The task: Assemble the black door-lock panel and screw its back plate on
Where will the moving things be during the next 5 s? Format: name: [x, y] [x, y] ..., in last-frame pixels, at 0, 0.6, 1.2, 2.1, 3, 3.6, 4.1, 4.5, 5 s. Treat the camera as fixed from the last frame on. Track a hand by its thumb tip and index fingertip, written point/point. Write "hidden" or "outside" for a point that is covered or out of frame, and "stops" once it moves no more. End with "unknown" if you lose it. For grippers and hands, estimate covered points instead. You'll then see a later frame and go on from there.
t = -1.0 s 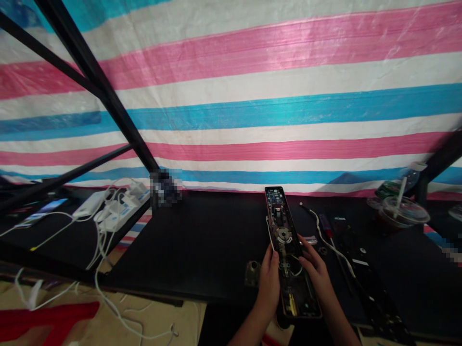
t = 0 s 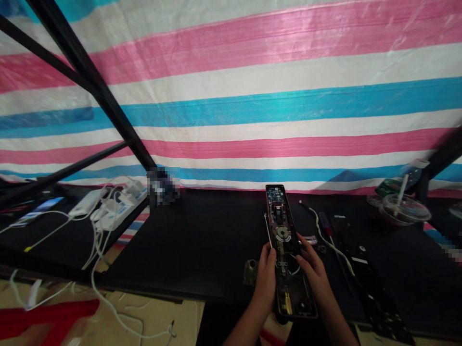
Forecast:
left hand: [273, 248]/[277, 243] [273, 248]/[278, 245] [273, 248]/[277, 243] [168, 197]/[166, 192] [272, 247]/[269, 236] [270, 252]/[271, 237] [273, 255]/[271, 237] stops

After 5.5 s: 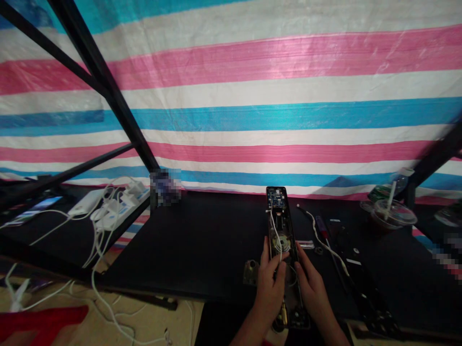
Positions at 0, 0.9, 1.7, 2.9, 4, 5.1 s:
left hand: [284, 263]/[289, 255] [286, 268]/[294, 282] [271, 221]/[275, 217] [268, 219]/[269, 212] [268, 212]/[263, 199] [277, 251]/[269, 233]
right hand: [297, 264]/[296, 245] [290, 227]/[279, 212] [304, 222]/[302, 224] [276, 209]/[271, 209] [272, 209]/[268, 209] [272, 207]/[269, 212]

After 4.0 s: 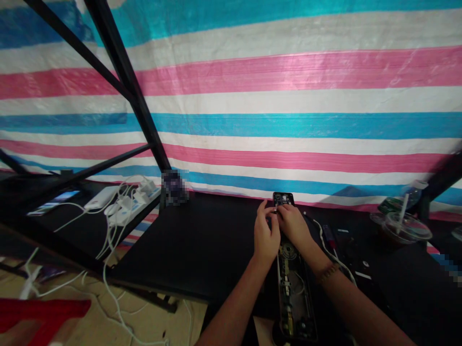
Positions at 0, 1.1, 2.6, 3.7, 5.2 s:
left hand: [275, 216]/[271, 203] [283, 256]/[275, 237] [281, 261]/[280, 246] [281, 262]/[285, 250] [281, 259]/[272, 239]
right hand: [278, 213]/[275, 214] [278, 211]/[275, 216] [277, 232]/[277, 235] [288, 228]/[287, 229] [286, 228]/[284, 228]

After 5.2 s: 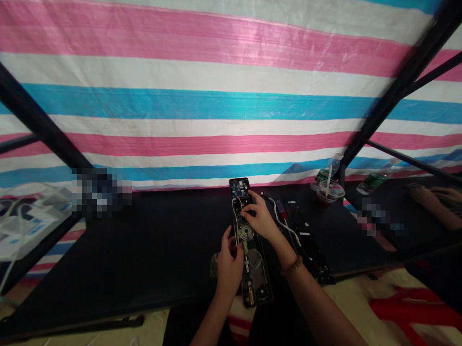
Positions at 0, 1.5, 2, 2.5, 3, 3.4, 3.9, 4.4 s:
left hand: [240, 244]/[231, 227] [240, 246]/[236, 233] [239, 246]/[236, 233] [241, 248]/[236, 236] [240, 249]/[237, 236] [239, 251]/[237, 236] [238, 249]/[235, 236] [240, 255]/[234, 240]
right hand: [243, 213]/[241, 214] [241, 219]/[237, 220] [241, 219]/[237, 219] [241, 218]/[237, 219] [241, 219]/[238, 220] [241, 220]/[238, 217] [247, 219]/[244, 214] [279, 230]/[274, 229]

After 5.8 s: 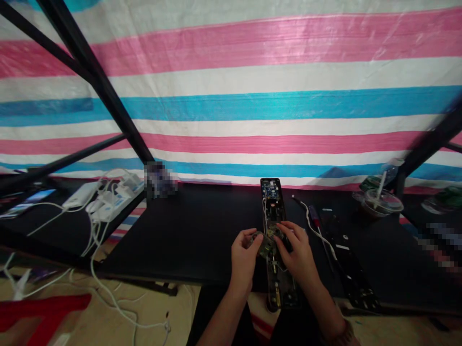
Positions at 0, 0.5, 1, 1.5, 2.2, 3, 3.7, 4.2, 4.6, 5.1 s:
small brass plate: [265, 244] [284, 224] [290, 222] [277, 229] [274, 230] [277, 228] [276, 226] [277, 232] [274, 233] [273, 231]
left hand: [261, 234]/[255, 231] [280, 236]/[280, 223] [278, 235]/[281, 227] [273, 241]/[269, 223] [273, 238]/[275, 230] [270, 229]/[272, 219] [271, 234]/[270, 224] [264, 235]/[272, 229] [269, 238]/[272, 229] [271, 236]/[273, 226]
right hand: [278, 237]/[276, 227] [290, 219]/[288, 218] [298, 217]/[295, 214] [280, 221]/[276, 219] [275, 220]/[273, 218] [284, 229]/[280, 218] [282, 233]/[278, 225] [273, 230]/[279, 231] [271, 233]/[275, 237] [278, 227]/[278, 228]

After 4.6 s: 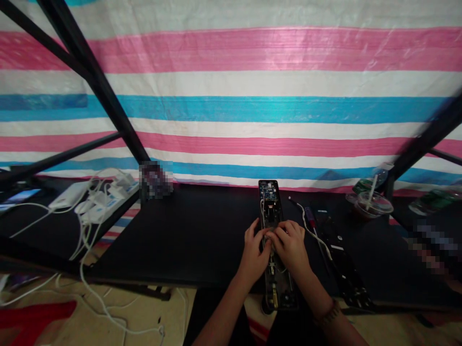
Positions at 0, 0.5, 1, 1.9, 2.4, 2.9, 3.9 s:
black door-lock panel: [275, 244] [275, 244] [275, 244] [276, 242] [275, 242] [275, 241] [276, 230]
white connector cable: [313, 234] [313, 234] [313, 234] [310, 236] [287, 228] [285, 222] [283, 228]
left hand: [268, 239]/[270, 230] [269, 237]/[271, 226] [272, 235]/[271, 224] [274, 243]/[262, 223] [274, 244]/[260, 222] [274, 244]/[260, 222] [285, 254]/[282, 242]
right hand: [269, 233]/[273, 237] [276, 228]/[276, 229] [307, 237]/[303, 232] [286, 192]/[282, 190] [276, 200]/[273, 200] [277, 200]/[275, 201] [298, 247]/[290, 237]

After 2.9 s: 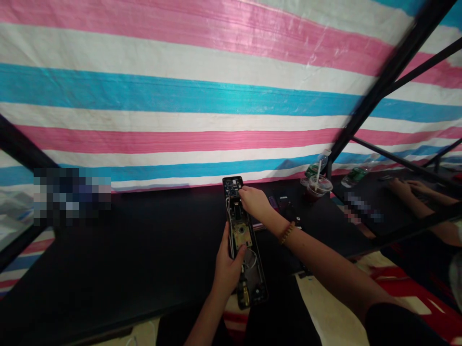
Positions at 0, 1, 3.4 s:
white connector cable: [250, 221] [243, 235] [231, 202]
left hand: [243, 244]/[227, 223] [251, 256]/[249, 242] [214, 226]/[210, 231]
right hand: [242, 198]/[241, 199] [264, 243]/[257, 233] unknown

